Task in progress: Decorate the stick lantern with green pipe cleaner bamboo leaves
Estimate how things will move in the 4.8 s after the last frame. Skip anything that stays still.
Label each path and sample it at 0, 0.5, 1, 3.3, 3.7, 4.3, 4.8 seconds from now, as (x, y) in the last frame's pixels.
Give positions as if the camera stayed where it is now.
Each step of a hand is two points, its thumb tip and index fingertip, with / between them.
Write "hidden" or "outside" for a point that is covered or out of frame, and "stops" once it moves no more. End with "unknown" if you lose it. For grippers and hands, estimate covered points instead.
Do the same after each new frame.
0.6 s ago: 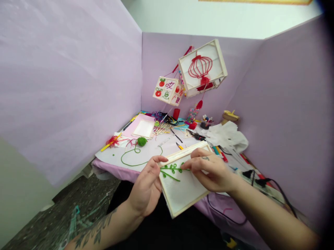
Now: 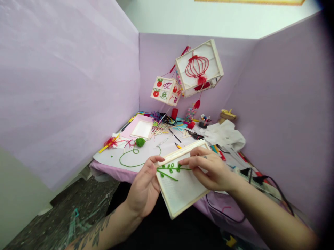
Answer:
triangular stick lantern with green bamboo design: (183, 181) (183, 179) (183, 168) (187, 125) (182, 135) (165, 132) (169, 132)
left hand: (158, 162)/(160, 160) (158, 162)/(160, 159) (148, 160)/(153, 156) unknown

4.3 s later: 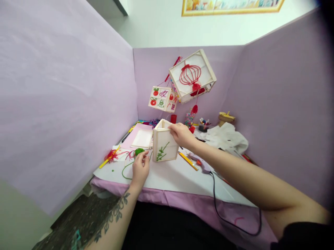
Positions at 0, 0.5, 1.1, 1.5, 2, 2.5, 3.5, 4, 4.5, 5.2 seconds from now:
left hand: (147, 157)/(148, 154) (192, 196)/(186, 205) (194, 197)/(191, 208) (194, 201)/(191, 217) (197, 210)/(196, 226) (199, 207)/(196, 222) (190, 199)/(195, 202) (187, 196)/(190, 197) (188, 197)/(195, 203) (186, 198)/(191, 205)
right hand: (172, 130)/(168, 128) (190, 198)/(189, 204) (193, 201)/(192, 201) (195, 207)/(195, 205) (205, 213)/(197, 215) (204, 209)/(196, 212) (201, 207)/(196, 205) (200, 204)/(196, 203) (201, 206)/(195, 205) (199, 206)/(194, 206)

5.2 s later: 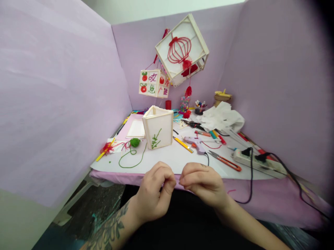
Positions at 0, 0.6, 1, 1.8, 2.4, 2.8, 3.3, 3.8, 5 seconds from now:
orange thread snips: (226, 162) (226, 162) (226, 162) (226, 162) (226, 162) (226, 162) (226, 162) (226, 162) (180, 161)
long green yarn strand: (130, 167) (130, 167) (130, 167) (130, 167) (114, 171) (112, 175) (125, 175) stops
left hand: (172, 180)/(175, 186) (147, 168)/(148, 172) (144, 163)/(147, 167) (130, 157)/(132, 160) (140, 148)/(142, 149) (152, 164)/(152, 170) (165, 171)/(166, 165) (166, 168)/(167, 172) (164, 161)/(165, 165)
right hand: (185, 185)/(179, 187) (196, 166)/(189, 171) (204, 143)/(202, 144) (200, 152)/(204, 155) (188, 162)/(191, 166) (174, 173)/(172, 164) (178, 166)/(177, 170) (197, 153)/(195, 150) (181, 164)/(178, 165)

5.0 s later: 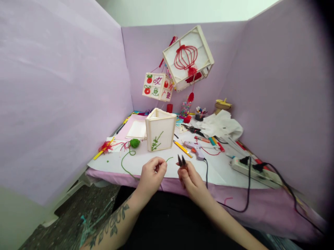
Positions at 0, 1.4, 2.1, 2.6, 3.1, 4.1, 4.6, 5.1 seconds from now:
orange thread snips: (182, 165) (211, 154) (218, 161) stops
short green yarn piece: hidden hidden hidden hidden (173, 169) (174, 173) (172, 174) (176, 175)
left hand: (165, 164)/(166, 169) (160, 158)/(163, 157) (156, 155)/(157, 155) (157, 155)/(157, 156) (173, 169)/(173, 166) (174, 168)/(170, 174) (173, 171)/(169, 179) (175, 176)/(176, 175)
right hand: (182, 169)/(178, 170) (206, 156)/(207, 152) (173, 148)/(172, 146) (172, 150)/(172, 153) (176, 170)/(178, 169) (176, 174)/(175, 173) (173, 176)/(175, 179) (175, 175)/(181, 178)

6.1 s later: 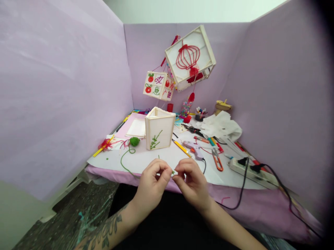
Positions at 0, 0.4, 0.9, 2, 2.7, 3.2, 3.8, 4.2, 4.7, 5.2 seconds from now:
triangular stick lantern with green bamboo design: (160, 129) (160, 129) (160, 129) (160, 129) (163, 126) (165, 145) (166, 148) (161, 146) (159, 146) (162, 145)
lilac hot glue gun: (194, 149) (194, 149) (194, 149) (194, 149) (194, 149) (194, 149) (194, 146) (196, 141) (194, 152) (177, 169)
short green yarn piece: (173, 172) (174, 173) (173, 173) (169, 170) (153, 161) (154, 169) hidden hidden hidden hidden
left hand: (171, 168)/(170, 176) (172, 169)/(171, 176) (170, 174)/(176, 169) (166, 170)/(169, 171) (156, 162)/(155, 163) (154, 168)/(153, 171) (157, 170)/(154, 173) (149, 168)/(147, 169) (148, 169)/(145, 171) (150, 171)/(146, 175)
right hand: (175, 175)/(176, 173) (178, 172)/(177, 175) (178, 171)/(179, 175) (185, 146)/(182, 145) (170, 108)/(171, 111) (173, 122)/(174, 126) (194, 147)/(199, 147) (195, 144)/(200, 144) (189, 160)/(186, 160) (168, 176)/(168, 173)

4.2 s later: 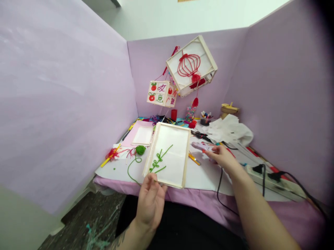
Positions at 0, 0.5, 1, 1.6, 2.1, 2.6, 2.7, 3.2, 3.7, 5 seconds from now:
triangular stick lantern with green bamboo design: (168, 156) (166, 156) (169, 154) (176, 157) (181, 157) (181, 157) (181, 157) (181, 158) (181, 158) (173, 158)
lilac hot glue gun: (205, 148) (204, 161) (187, 180) (194, 184) (195, 186) (194, 186) (194, 186) (194, 187) (194, 187) (219, 155)
left hand: (158, 179)/(155, 181) (156, 180)/(153, 183) (159, 183)/(155, 187) (170, 190)/(169, 194) (171, 191)/(170, 194) (171, 193)/(168, 196) (171, 193)/(168, 196) (170, 193)/(168, 196) (171, 193)/(168, 197) (161, 184)/(159, 187)
right hand: (204, 151)/(208, 150) (199, 170)/(195, 170) (178, 188)/(177, 185) (185, 191)/(186, 188) (187, 192)/(191, 193) (186, 192)/(189, 194) (186, 192)/(189, 195) (187, 193)/(190, 195) (186, 192)/(191, 196) (215, 160)/(217, 159)

